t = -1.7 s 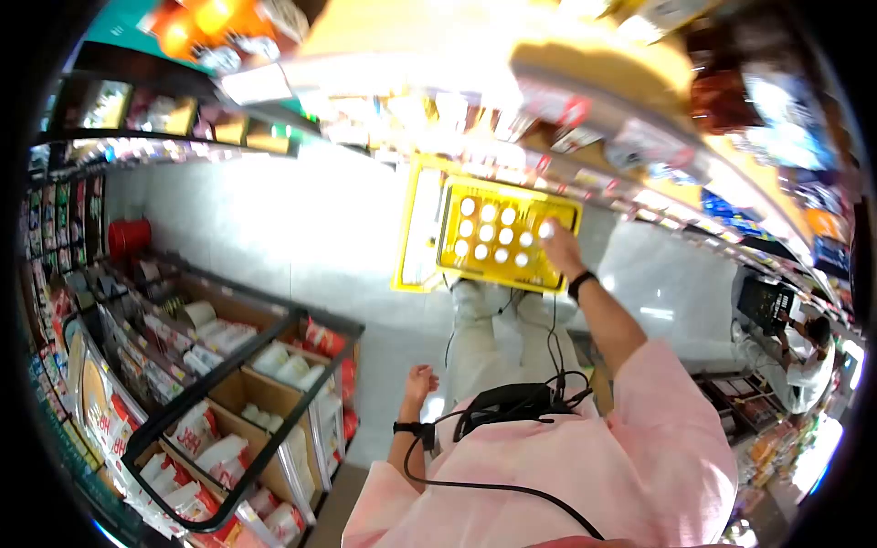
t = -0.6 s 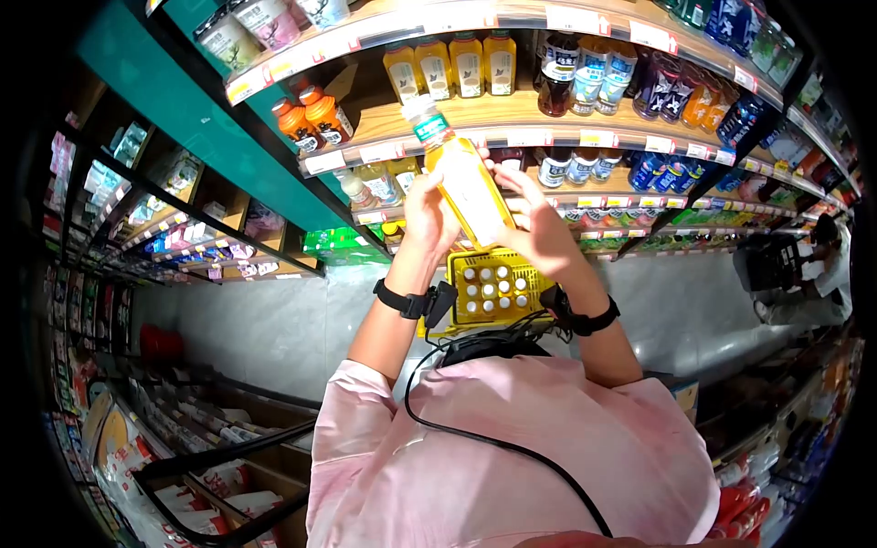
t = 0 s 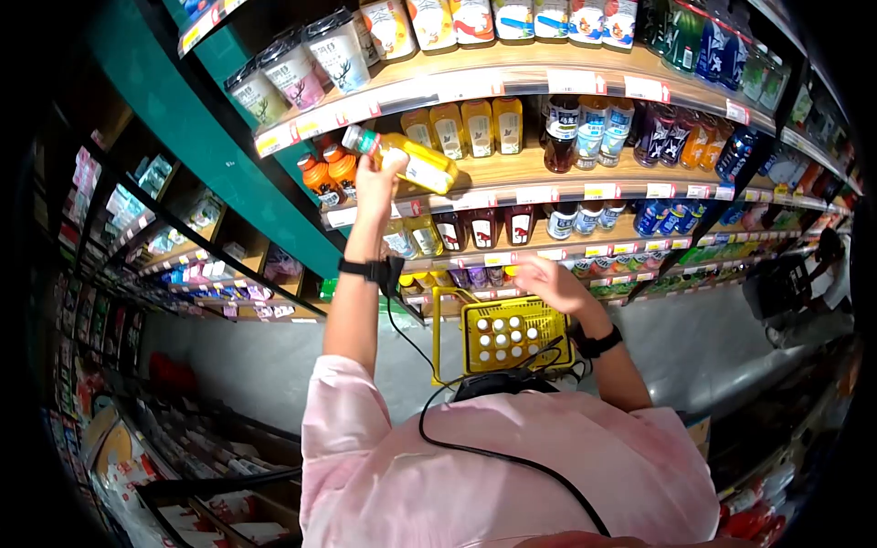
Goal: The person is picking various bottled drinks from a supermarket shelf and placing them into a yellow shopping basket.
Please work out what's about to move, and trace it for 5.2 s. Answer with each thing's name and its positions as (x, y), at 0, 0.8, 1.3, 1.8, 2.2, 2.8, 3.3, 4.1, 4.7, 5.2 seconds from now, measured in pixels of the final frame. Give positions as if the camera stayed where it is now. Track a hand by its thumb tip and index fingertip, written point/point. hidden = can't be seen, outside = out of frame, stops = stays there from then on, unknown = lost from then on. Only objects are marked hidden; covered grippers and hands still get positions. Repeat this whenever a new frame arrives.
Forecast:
yellow tea bottle with green neck label: (408, 160) (402, 156) (381, 160) (384, 163) hidden hidden hidden (382, 163) stops
yellow tea bottle with green neck label: (532, 334) (532, 334) (532, 334) (532, 334) (532, 334) (530, 332) (529, 318) (500, 293) (459, 183) (421, 153)
left hand: (404, 155)/(387, 138) (398, 137)/(390, 131) (379, 125)/(369, 130) (381, 128)/(368, 142) (438, 322)/(435, 328) (451, 463)/(454, 470) (424, 451)/(427, 456) (466, 303)/(503, 300) (439, 361)/(440, 369) (428, 438)/(431, 438)
right hand: (522, 280)/(518, 261) (573, 386)/(573, 389) (572, 387)/(571, 390) (571, 385)/(568, 388) (567, 393)/(567, 395) (529, 336)/(533, 325) (525, 319)/(528, 307) (503, 265)/(508, 242) (459, 189)/(462, 170) (419, 152)/(436, 124)

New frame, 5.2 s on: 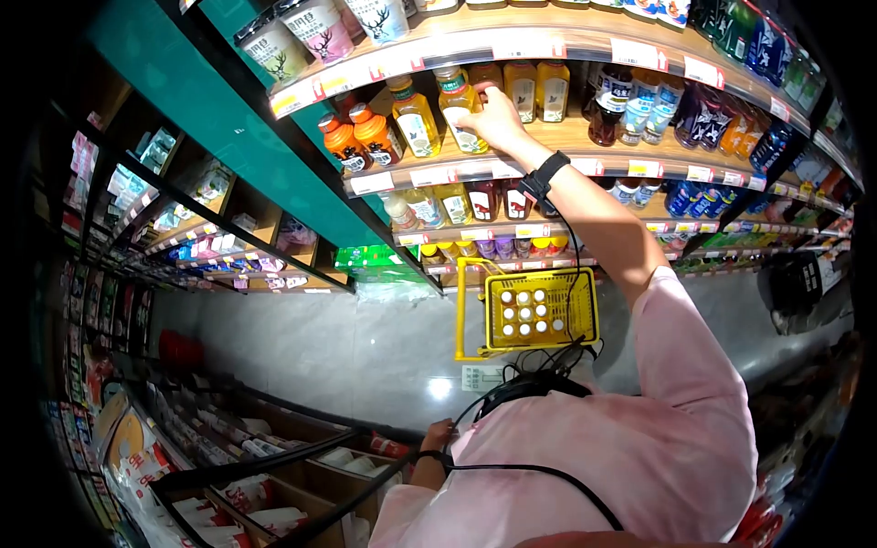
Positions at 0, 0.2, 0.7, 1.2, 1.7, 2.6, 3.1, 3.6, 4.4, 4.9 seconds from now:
yellow tea bottle with green neck label: (558, 326) (558, 326) (558, 326) (558, 326) (558, 326) (565, 308) (565, 272) (529, 239) (504, 107) (488, 108)
left hand: (451, 416)/(454, 416) (452, 413)/(458, 417) (470, 417)/(469, 411) (467, 423)/(464, 422) (467, 389)/(468, 391) (457, 383)/(454, 381) (566, 315)/(570, 279) (492, 240)/(558, 248) (438, 361)/(446, 359) (448, 405)/(452, 405)
right hand: (458, 113)/(476, 84) (455, 117)/(473, 91) (450, 119)/(467, 93) (554, 315)/(556, 310) (585, 347)/(587, 347) (564, 303)/(571, 294) (571, 236)/(570, 224) (564, 213)/(552, 174) (500, 90)/(516, 81) (486, 102)/(494, 81)

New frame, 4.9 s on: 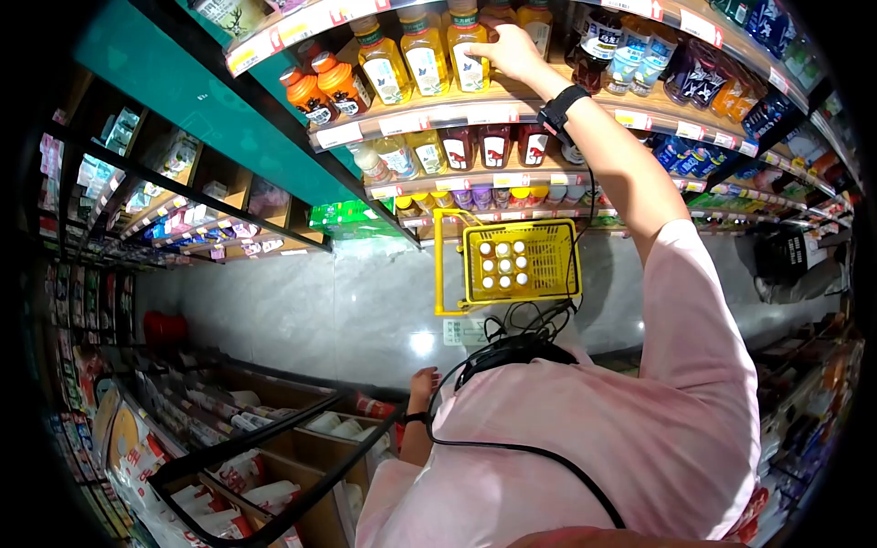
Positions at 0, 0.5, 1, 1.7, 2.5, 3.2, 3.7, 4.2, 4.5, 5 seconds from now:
yellow tea bottle with green neck label: (521, 279) (521, 279) (521, 279) (522, 276) (560, 263) (564, 225) (540, 209) (537, 62) (516, 46) (514, 45)
left hand: (430, 363)/(434, 362) (446, 369)/(447, 371) (450, 357)/(451, 358) (457, 401)/(460, 405) (499, 256)/(511, 253) (496, 218)/(568, 248) (491, 236)/(514, 250) (426, 357)/(430, 359) (436, 372)/(442, 372) (441, 364)/(445, 366)
right hand: (467, 44)/(476, 22) (508, 72)/(523, 50) (578, 338)/(580, 339) (525, 280)/(523, 271) (575, 263)/(566, 237) (593, 179)/(566, 163) (551, 200)/(545, 166) (544, 43)/(534, 43) (520, 44)/(523, 19) (517, 50)/(528, 39)

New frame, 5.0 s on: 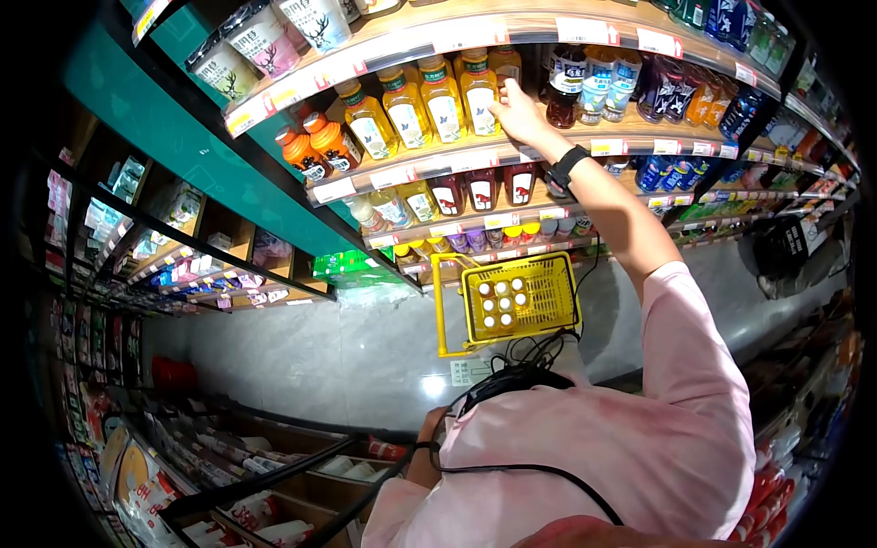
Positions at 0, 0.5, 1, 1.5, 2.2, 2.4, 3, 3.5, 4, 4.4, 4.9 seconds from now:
yellow tea bottle with green neck label: (521, 300) (521, 300) (521, 300) (519, 297) (544, 298) (546, 294) (516, 246) (542, 175) (519, 97) stops
left hand: (447, 404)/(451, 406) (451, 400)/(453, 399) (456, 384)/(459, 393) (478, 419)/(481, 423) (462, 365)/(462, 365) (494, 322)/(494, 306) (471, 259)/(524, 264) (469, 291)/(481, 299) (450, 382)/(452, 385) (445, 386)/(450, 387) (452, 394)/(457, 396)
right hand: (487, 97)/(497, 84) (522, 286)/(516, 274) (570, 349)/(571, 352) (520, 299)/(518, 290) (546, 300)/(543, 285) (547, 288)/(551, 260) (532, 210)/(527, 180) (543, 174)/(548, 144) (516, 92)/(532, 65) (516, 91)/(522, 62) (510, 83)/(521, 68)

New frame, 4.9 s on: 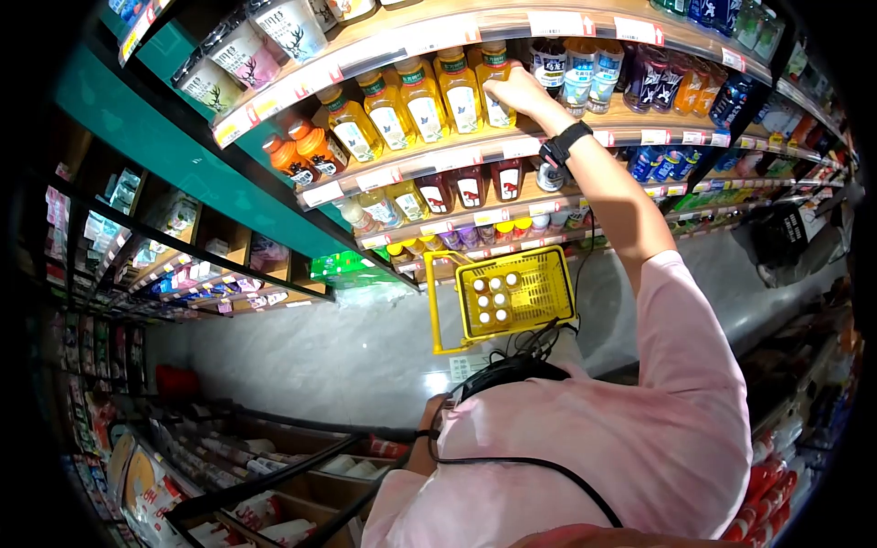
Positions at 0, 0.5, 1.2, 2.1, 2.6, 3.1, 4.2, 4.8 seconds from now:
tea bottle with white, yellow and blue label: (513, 281) (513, 281) (513, 281) (514, 284) (523, 281) (529, 262) (443, 84) outside
left hand: (448, 391)/(453, 392) (447, 392)/(453, 398) (450, 401)/(455, 398) (476, 435)/(481, 437) (423, 346)/(419, 340) (540, 294)/(523, 244) (453, 289)/(447, 275) (424, 392)/(429, 391)
right hand: (489, 80)/(500, 65) (483, 80)/(490, 71) (570, 340)/(576, 338) (512, 282)/(511, 275) (519, 264)/(530, 254) (529, 224)/(540, 213) (454, 80)/(450, 35) outside

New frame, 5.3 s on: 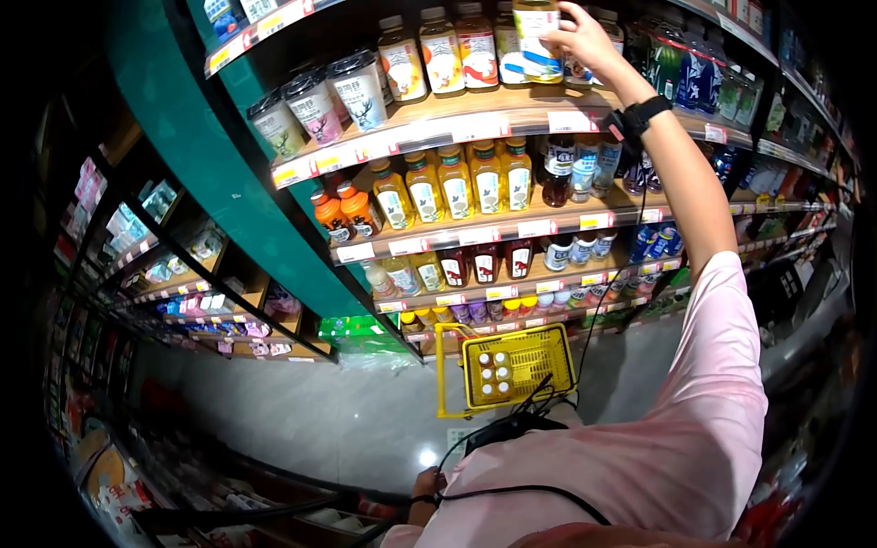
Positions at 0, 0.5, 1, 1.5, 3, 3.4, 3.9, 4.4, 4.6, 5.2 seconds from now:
tea bottle with white, yellow and blue label: (539, 37) (628, 61) (624, 62) (623, 62) hidden hidden hidden hidden hidden hidden
pale drink bottle with white label: (500, 359) (500, 359) (500, 359) (500, 359) (500, 359) (500, 359) (503, 356) (514, 353) (515, 345) (517, 282)
left hand: (437, 465)/(442, 467) (440, 450)/(445, 451) (440, 455)/(444, 455) (441, 450)/(446, 449) (448, 475)/(455, 479) (447, 487)/(451, 489) (466, 495)/(472, 499) (458, 475)/(462, 479) (447, 424)/(451, 425) (508, 315)/(525, 298)
right hand: (546, 32)/(547, 12) (632, 60)/(631, 42) (620, 61)/(625, 46) (612, 67)/(626, 53) (523, 265)/(519, 254) (537, 387)/(537, 379) (496, 356)/(497, 346) (511, 345)/(513, 335) (518, 328)/(520, 316) (533, 229)/(525, 220)

